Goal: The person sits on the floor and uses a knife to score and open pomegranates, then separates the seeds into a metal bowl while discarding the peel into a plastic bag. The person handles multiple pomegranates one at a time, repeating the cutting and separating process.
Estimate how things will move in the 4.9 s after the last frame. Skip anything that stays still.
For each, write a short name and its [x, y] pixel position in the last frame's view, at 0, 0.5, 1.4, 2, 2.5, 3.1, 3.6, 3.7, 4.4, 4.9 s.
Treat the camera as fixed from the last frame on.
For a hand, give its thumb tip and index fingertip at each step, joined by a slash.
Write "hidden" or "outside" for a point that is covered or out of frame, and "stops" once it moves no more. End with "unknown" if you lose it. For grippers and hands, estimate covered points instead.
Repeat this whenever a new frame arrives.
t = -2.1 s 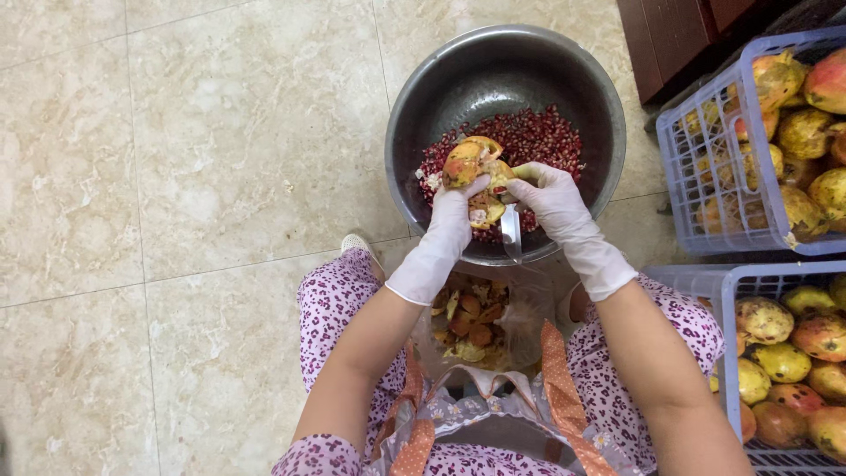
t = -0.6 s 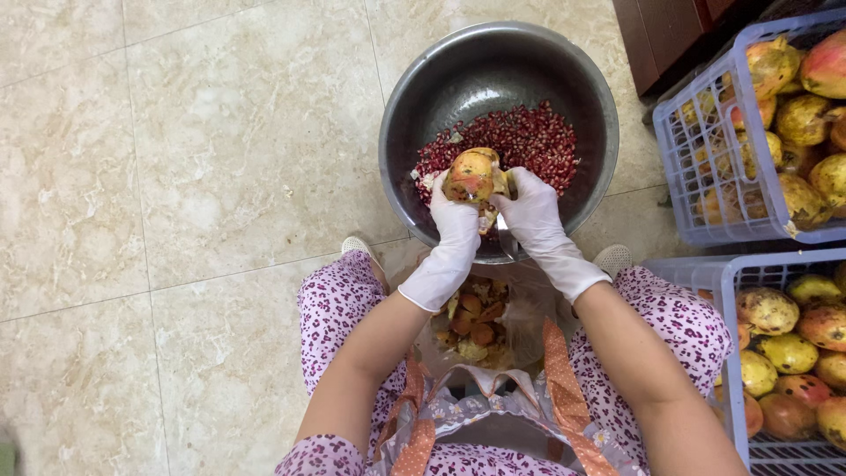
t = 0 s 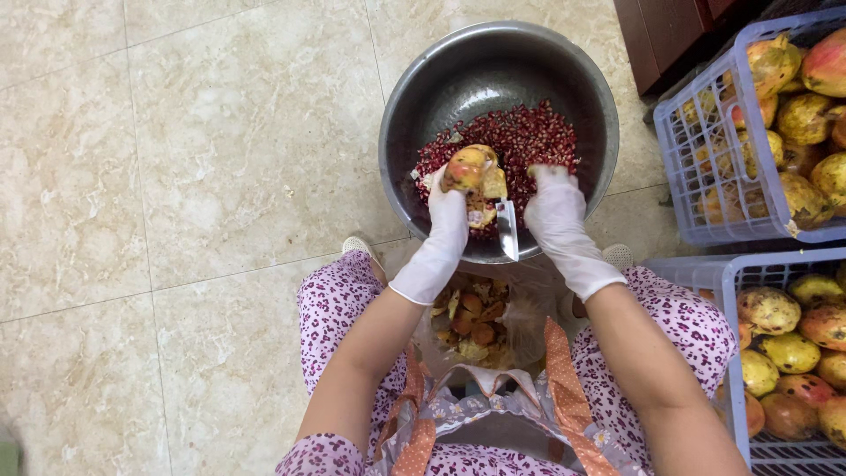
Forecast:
opened yellow pomegranate rind: [475, 180] [488, 192] [494, 205] [501, 215] [496, 225] [491, 228] [491, 238] [493, 238] [478, 172] [482, 176]
left hand: [468, 183]/[458, 162] [467, 180]/[482, 174] [481, 190]/[476, 176] [493, 194]/[497, 187] [479, 217]/[500, 191] [479, 217]/[499, 194] [481, 224]/[501, 204] [483, 224]/[504, 204] [464, 169]/[465, 162] [470, 173]/[470, 167]
right hand: [537, 188]/[529, 164] [514, 174]/[519, 154] [546, 170]/[556, 155] [519, 175]/[513, 171] [508, 186]/[512, 174] [506, 191]/[508, 180] [511, 210]/[507, 204] [513, 208]/[507, 203] [511, 183]/[510, 170] [521, 182]/[520, 171]

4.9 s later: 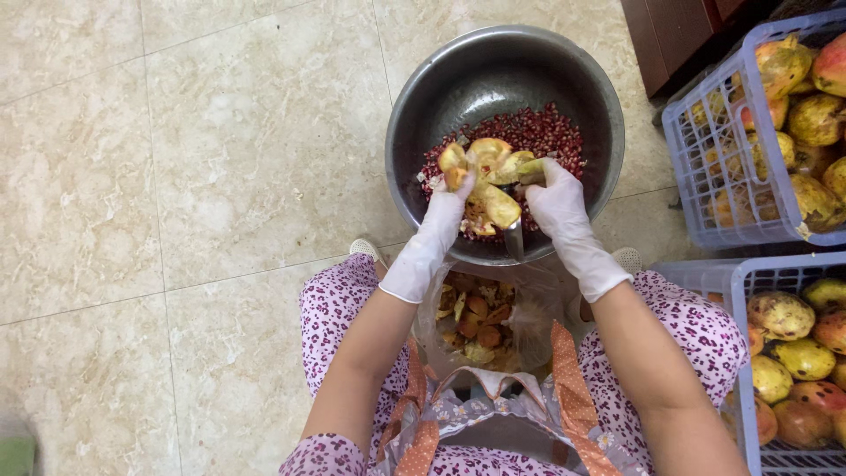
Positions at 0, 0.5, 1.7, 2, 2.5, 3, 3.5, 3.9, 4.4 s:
opened yellow pomegranate rind: [485, 176] [498, 177] [465, 163] [465, 163] [466, 161] [459, 157] [470, 158] [465, 149] [477, 152]
right hand: [524, 182]/[523, 170] [530, 190]/[526, 165] [498, 195]/[511, 186] [503, 194]/[510, 187] [505, 200]/[508, 188] [508, 193]/[510, 184] [509, 204]/[506, 190] [486, 196]/[484, 206] [484, 207]/[482, 211]

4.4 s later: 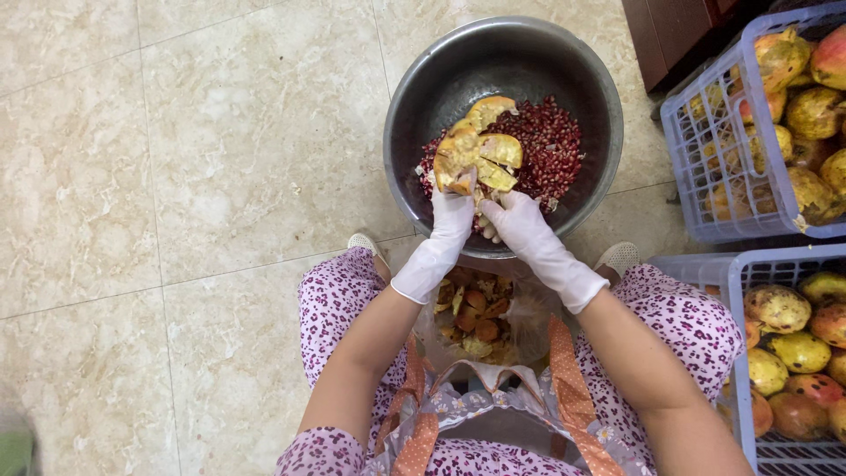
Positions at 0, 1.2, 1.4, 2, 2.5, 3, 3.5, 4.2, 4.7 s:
opened yellow pomegranate rind: [477, 149] [503, 179] [493, 177] hidden hidden hidden hidden hidden hidden
left hand: [474, 174]/[469, 166] [469, 174]/[481, 159] [483, 211]/[476, 169] [519, 268]/[515, 231] [545, 225]/[546, 214] [496, 149]/[484, 127] [449, 193]/[454, 180] [495, 202]/[492, 187] [498, 195]/[502, 188]
right hand: [484, 204]/[482, 209] [506, 198]/[500, 192] [539, 163]/[554, 142] [616, 192]/[554, 137] [579, 164]/[538, 146] [486, 207]/[489, 209] [487, 217]/[487, 210] [502, 188]/[508, 192] [508, 189]/[510, 190]

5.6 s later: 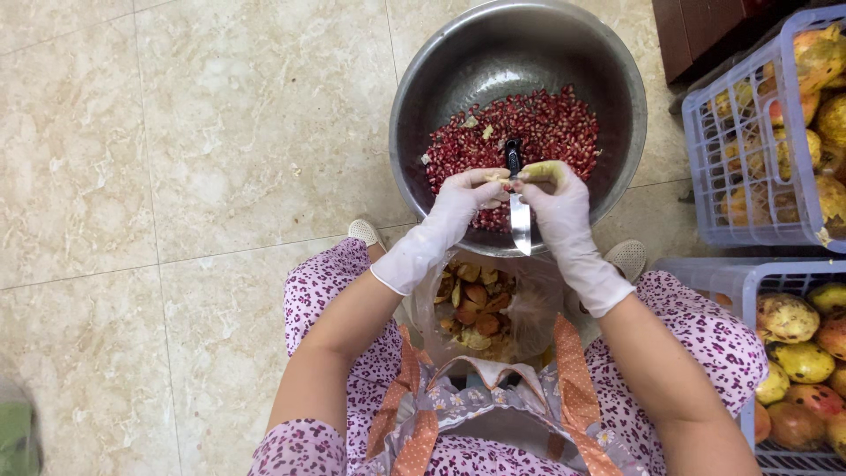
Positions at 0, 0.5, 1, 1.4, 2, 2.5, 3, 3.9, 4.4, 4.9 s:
bunch of pale pith scraps: [506, 181] [499, 184] [441, 150] [456, 156] [482, 168] [483, 170] [491, 167] [493, 178] [467, 171] [463, 180]
left hand: [500, 183]/[508, 174] [500, 186]/[502, 181] [447, 156]/[453, 148] [446, 184]/[449, 184] [495, 177]/[491, 171] [491, 175]/[490, 168] [494, 176]/[493, 170] [490, 175]/[491, 173] [468, 168]/[475, 153] [465, 181]/[466, 170]
right hand: [517, 187]/[520, 174] [505, 191]/[508, 176] [519, 182]/[513, 163] [481, 173]/[481, 173] [511, 158]/[504, 157] [500, 170]/[501, 160] [499, 176]/[500, 162] [501, 182]/[496, 165] [516, 173]/[519, 156] [526, 205]/[489, 188]

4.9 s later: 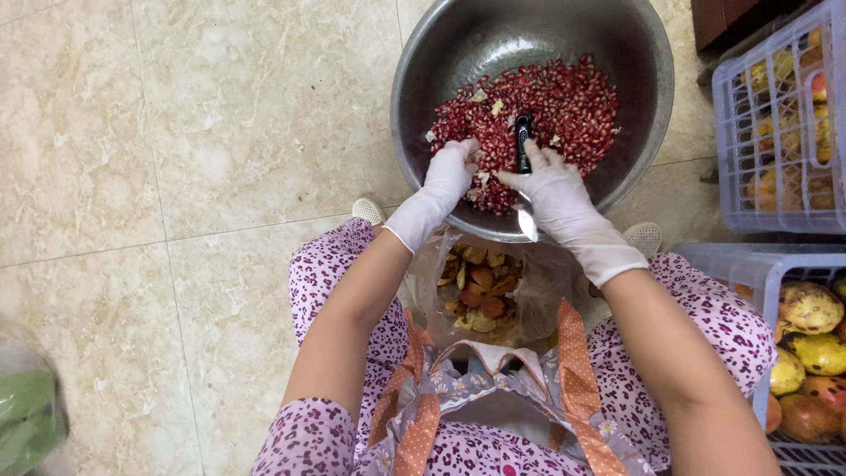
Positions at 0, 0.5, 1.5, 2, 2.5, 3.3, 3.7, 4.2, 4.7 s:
black-handled knife: [525, 178] [566, 135] [566, 186] [591, 177] [630, 172] [589, 185] [650, 161] [671, 136] [673, 138]
bunch of pale pith scraps: [472, 163] [469, 154] [509, 172] [508, 187] [516, 185] [530, 182] hidden hidden hidden
left hand: [474, 164]/[475, 152] [473, 154]/[480, 145] [520, 188]/[525, 164] [516, 197]/[518, 191] [487, 197]/[489, 188] [524, 181]/[533, 171] [473, 105]/[471, 96] [484, 94]/[486, 88] [489, 104]/[493, 96]
right hand: [538, 192]/[499, 173] [545, 134]/[544, 115] [533, 181]/[533, 175] [563, 168]/[574, 143] [599, 160]/[598, 145] [557, 173]/[550, 165] [615, 153]/[605, 139] [632, 138]/[618, 124] [636, 136]/[623, 123]

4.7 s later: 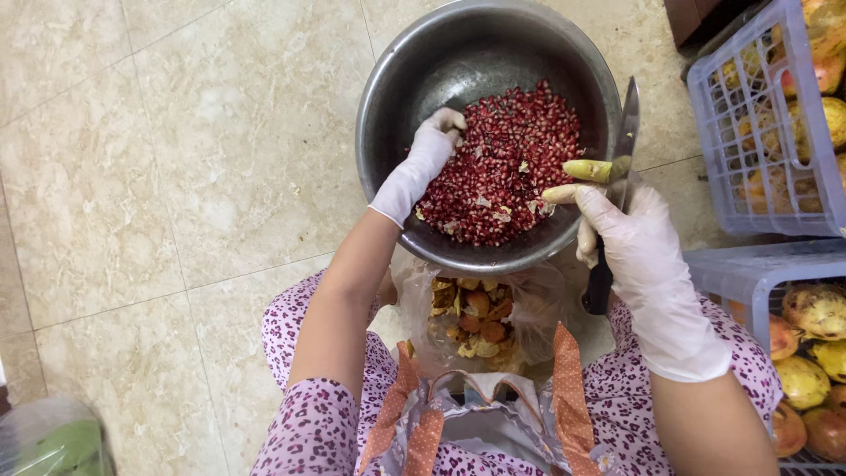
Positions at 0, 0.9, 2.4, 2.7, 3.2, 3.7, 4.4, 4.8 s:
black-handled knife: [615, 194] [626, 193] [527, 223] [528, 230] [529, 232] [586, 212] [625, 201] [504, 230]
bunch of pale pith scraps: hidden [498, 153] [485, 218] [474, 218] [475, 221] hidden hidden hidden
small pale pith scrap: hidden hidden hidden hidden hidden [452, 234] [474, 192] [472, 224]
left hand: [463, 136]/[465, 128] [499, 164]/[504, 156] [489, 222]/[495, 210] [493, 228]/[493, 207] [492, 235]/[492, 212] [476, 314]/[473, 297] [477, 196]/[477, 192] [472, 224]/[478, 221]
right hand: [582, 188]/[572, 170] [593, 186]/[584, 169] [499, 231]/[499, 222] [499, 234]/[499, 226] [499, 231]/[501, 228] [555, 204]/[557, 186] [594, 189]/[591, 173] [485, 233]/[486, 220]

